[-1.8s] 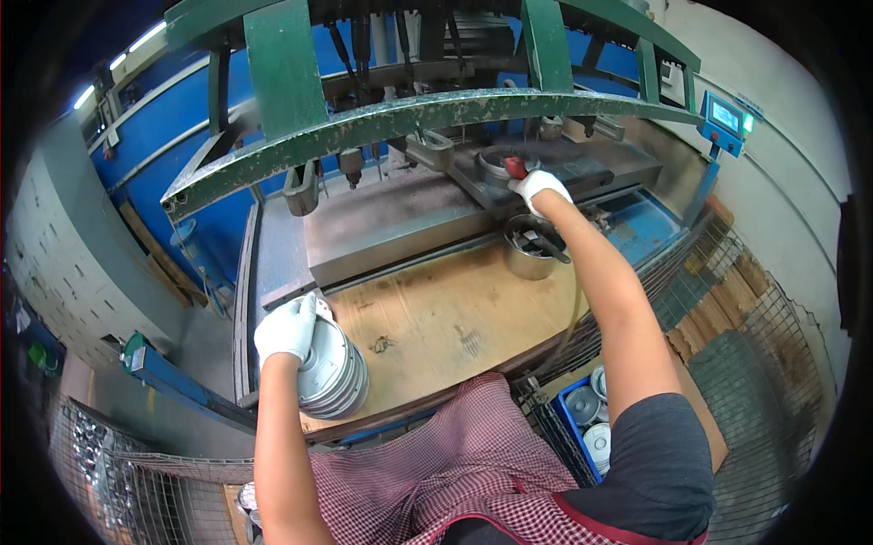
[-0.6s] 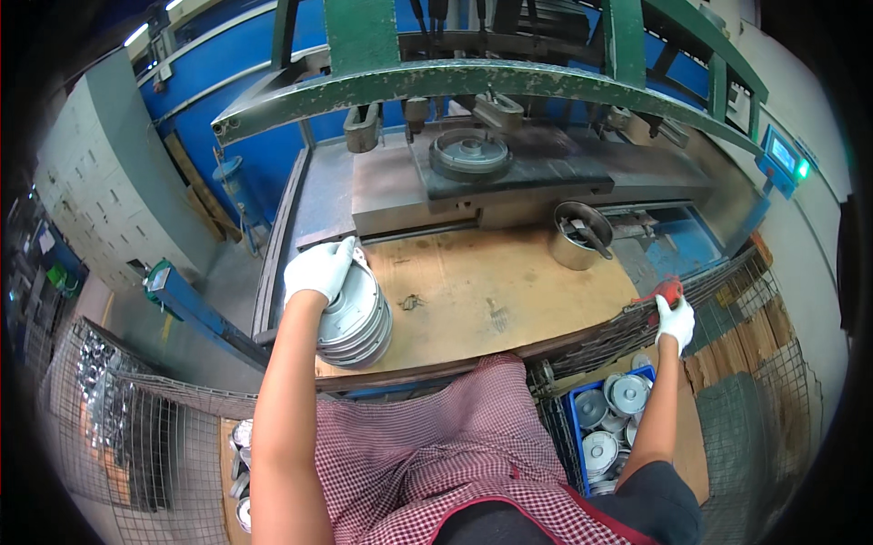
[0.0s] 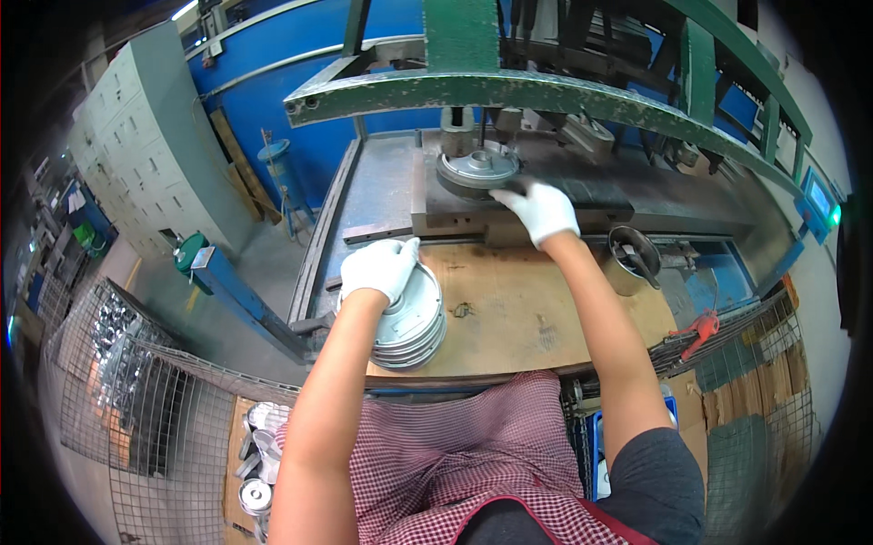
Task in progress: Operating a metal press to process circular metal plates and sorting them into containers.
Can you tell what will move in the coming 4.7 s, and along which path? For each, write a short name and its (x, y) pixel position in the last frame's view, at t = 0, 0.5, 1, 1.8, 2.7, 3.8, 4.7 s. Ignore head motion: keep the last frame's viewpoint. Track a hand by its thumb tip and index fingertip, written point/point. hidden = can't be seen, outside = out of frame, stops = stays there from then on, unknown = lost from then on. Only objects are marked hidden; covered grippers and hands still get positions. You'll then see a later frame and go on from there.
red air blow gun: (703, 327) (703, 327) (703, 327) (703, 327) (703, 327) (703, 327) (569, 330)
round metal plate: (479, 166) (494, 227) (503, 331) stops
round metal plate: (402, 302) (401, 301) (390, 295) (490, 168) (488, 167) (486, 164) (480, 168)
left hand: (413, 243)/(402, 259) (413, 231)/(400, 248) (426, 332)/(414, 319) (490, 194)/(477, 188) (482, 182)/(476, 174) (490, 183)/(482, 173) (494, 370)/(474, 350)
right hand: (497, 197)/(514, 189) (513, 264)/(523, 253) (577, 333)/(589, 325) (649, 308)/(654, 325) (651, 307)/(655, 325) (651, 308)/(658, 309) (559, 342)/(580, 335)

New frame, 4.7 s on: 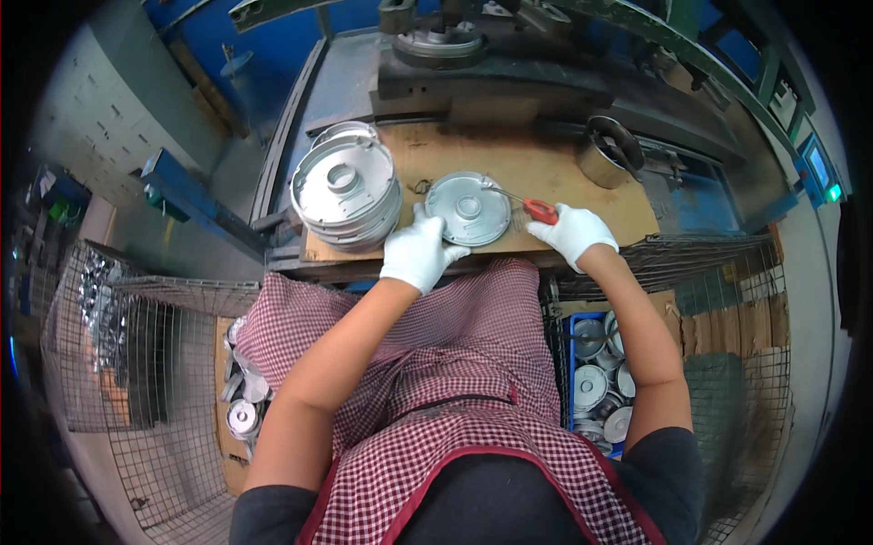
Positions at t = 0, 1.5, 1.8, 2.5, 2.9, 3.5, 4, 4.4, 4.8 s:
red air blow gun: (540, 211) (685, 239) stops
round metal plate: (468, 208) (562, 302) (596, 391) (590, 386) stops
left hand: (460, 253)/(437, 232) (525, 342)/(542, 289) (506, 323)/(520, 275) (328, 167)/(325, 159) (365, 185)/(342, 173) (377, 120)/(366, 141) (369, 123)/(363, 135) (366, 123)/(354, 138) (365, 124)/(350, 138)
right hand: (529, 224)/(554, 221) (586, 308)/(570, 294) (606, 414)/(595, 408) (659, 265)/(657, 271) (641, 194)/(645, 213) (645, 197)/(642, 219) (639, 197)/(649, 205) (637, 152)/(644, 150) (634, 147)/(639, 147)

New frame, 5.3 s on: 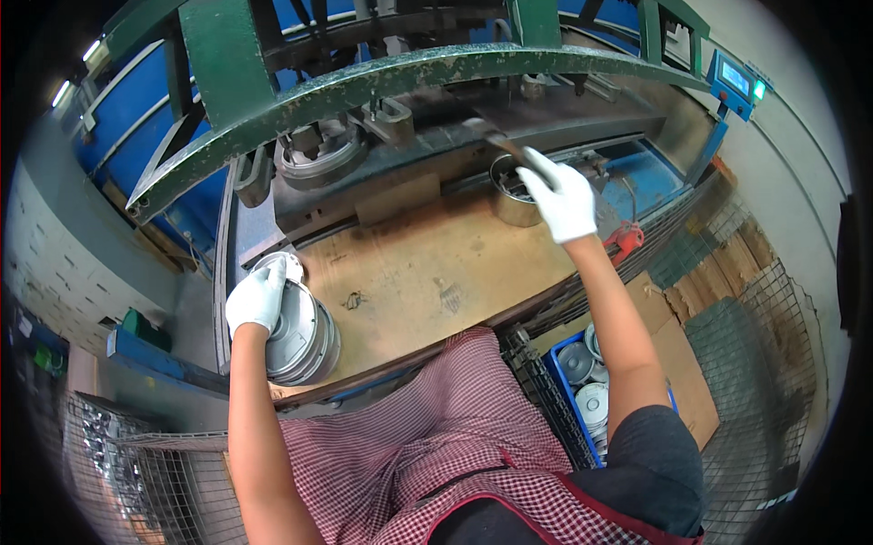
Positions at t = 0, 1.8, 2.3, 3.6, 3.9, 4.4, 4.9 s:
small stack of metal plates: hidden (261, 541) (315, 508) (333, 501) (313, 495) (209, 436) (270, 325)
left hand: (280, 262)/(276, 275) (277, 350)/(264, 345) (315, 496)/(324, 497) (311, 478)/(316, 488) (304, 512)/(303, 507) (198, 459)/(198, 440) (216, 309)/(235, 302)
right hand: (524, 177)/(531, 154) (449, 312)/(444, 279) (235, 428)/(230, 402) (250, 427)/(240, 416) (236, 430)/(239, 417) (228, 463)/(205, 372) (285, 254)/(296, 248)

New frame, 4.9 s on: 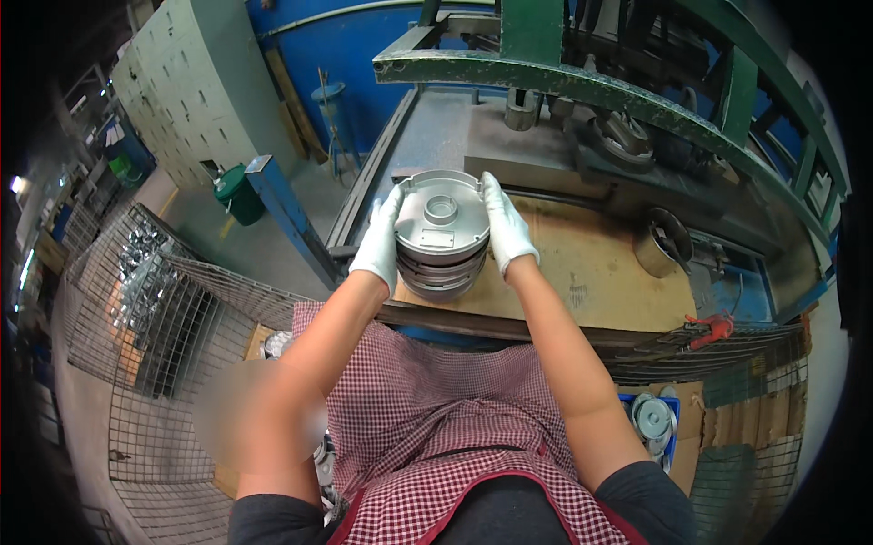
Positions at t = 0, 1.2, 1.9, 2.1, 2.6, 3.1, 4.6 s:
dark-handled brush: hidden (676, 244) (663, 166) (629, 155) (606, 117) hidden (673, 249)
left hand: (392, 190)/(400, 198) (474, 164)/(440, 182) (474, 167)/(454, 177) (478, 169)/(451, 182) (485, 169)/(453, 186) (482, 170)/(452, 187) (455, 148)/(432, 169)
right hand: (487, 181)/(484, 184) (691, 257)/(697, 261) (671, 184)/(673, 189) (621, 151)/(627, 152) (609, 137)/(615, 147) (534, 95)/(550, 108) (658, 319)/(679, 310)

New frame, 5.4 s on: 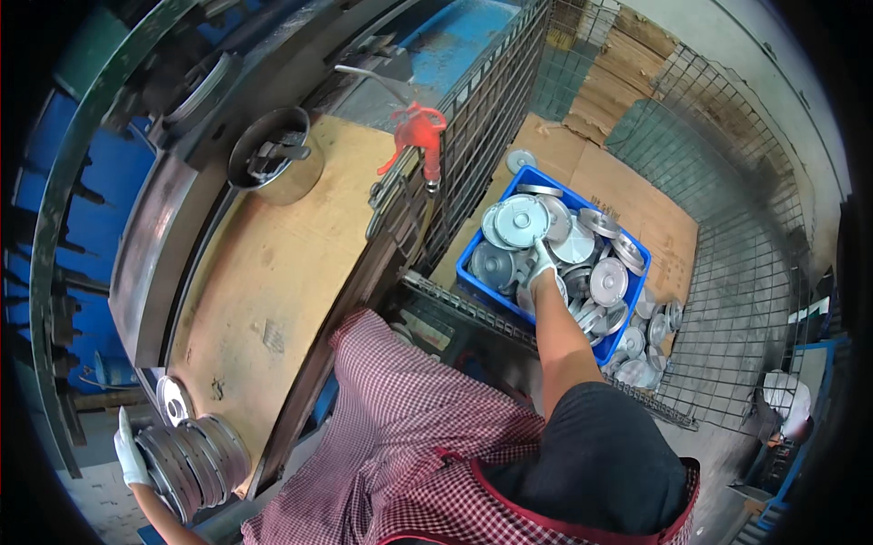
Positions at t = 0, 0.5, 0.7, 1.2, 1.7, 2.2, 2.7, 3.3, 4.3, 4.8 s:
red air blow gun: (421, 132) (421, 132) (421, 132) (421, 132) (421, 132) (421, 132) (421, 132) (421, 132) (160, 154) (306, 80)
round metal plate: (546, 278) (546, 278) (546, 278) (546, 278) (547, 275) (552, 278) (548, 288) (541, 304) stops
pair of round metal plates: (520, 221) (521, 219) (530, 221) (652, 322) hidden hidden hidden hidden hidden hidden
left hand: (117, 411)/(142, 423) (116, 420)/(142, 438) (115, 420)/(141, 438) (114, 413)/(138, 428) (112, 411)/(135, 426) (121, 417)/(145, 433) (126, 413)/(150, 427) (131, 402)/(155, 419) (133, 395)/(152, 406) (131, 396)/(153, 408)
right hand: (536, 237)/(526, 245) (537, 219)/(531, 220) (544, 223)/(539, 223) (658, 328)/(648, 324) (555, 275)/(557, 290) (545, 297)/(550, 286) (545, 295)/(560, 280) (611, 238)/(602, 228) (177, 169)/(203, 133) (290, 116)/(323, 81)

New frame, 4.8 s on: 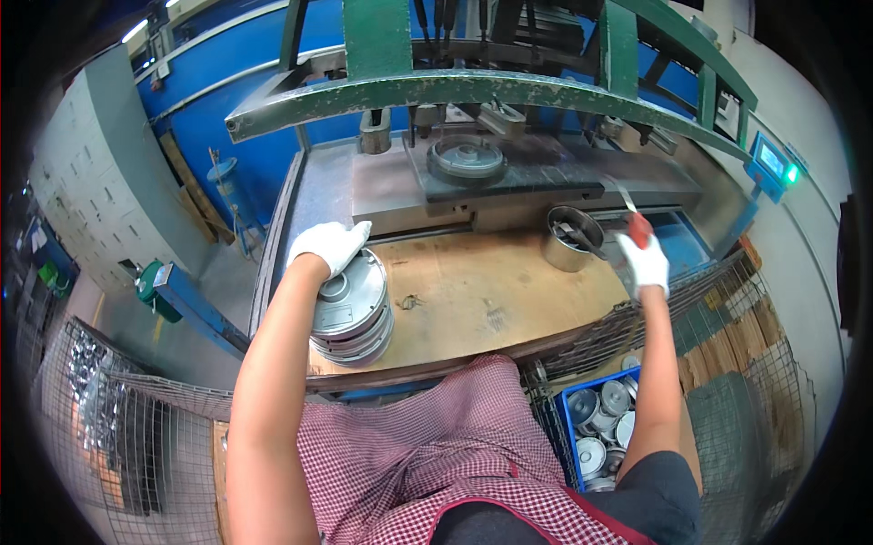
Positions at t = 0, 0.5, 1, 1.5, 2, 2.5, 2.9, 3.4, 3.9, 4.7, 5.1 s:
red air blow gun: (638, 229) (650, 262) (658, 292) (658, 292) (658, 292) (658, 292) (658, 292) (658, 292) (659, 289) (491, 312) (545, 328)
round metal plate: (468, 157) (468, 157) (402, 166) (453, 271) (463, 308) stops
round metal plate: (342, 289) (342, 289) (342, 289) (342, 289) (356, 252) (416, 167) (413, 168) (419, 163) (411, 164) stops
left hand: (366, 225)/(345, 249) (366, 226)/(345, 252) (368, 227)/(347, 252) (349, 248)/(336, 254) (359, 296)/(352, 276) (411, 189)/(404, 174) (408, 184)/(403, 173) (427, 179)/(414, 171) (365, 245)/(342, 241) (365, 239)/(341, 244) (364, 237)/(341, 241)
right hand: (620, 236)/(632, 232) (643, 270)/(671, 261) (408, 173)/(420, 166) (471, 299)/(478, 286) (591, 286)/(599, 282) (601, 284)/(607, 295) (603, 285)/(609, 298) (600, 288)/(607, 292) (650, 293)/(655, 303) (491, 328)/(510, 320) (540, 348)/(558, 333)

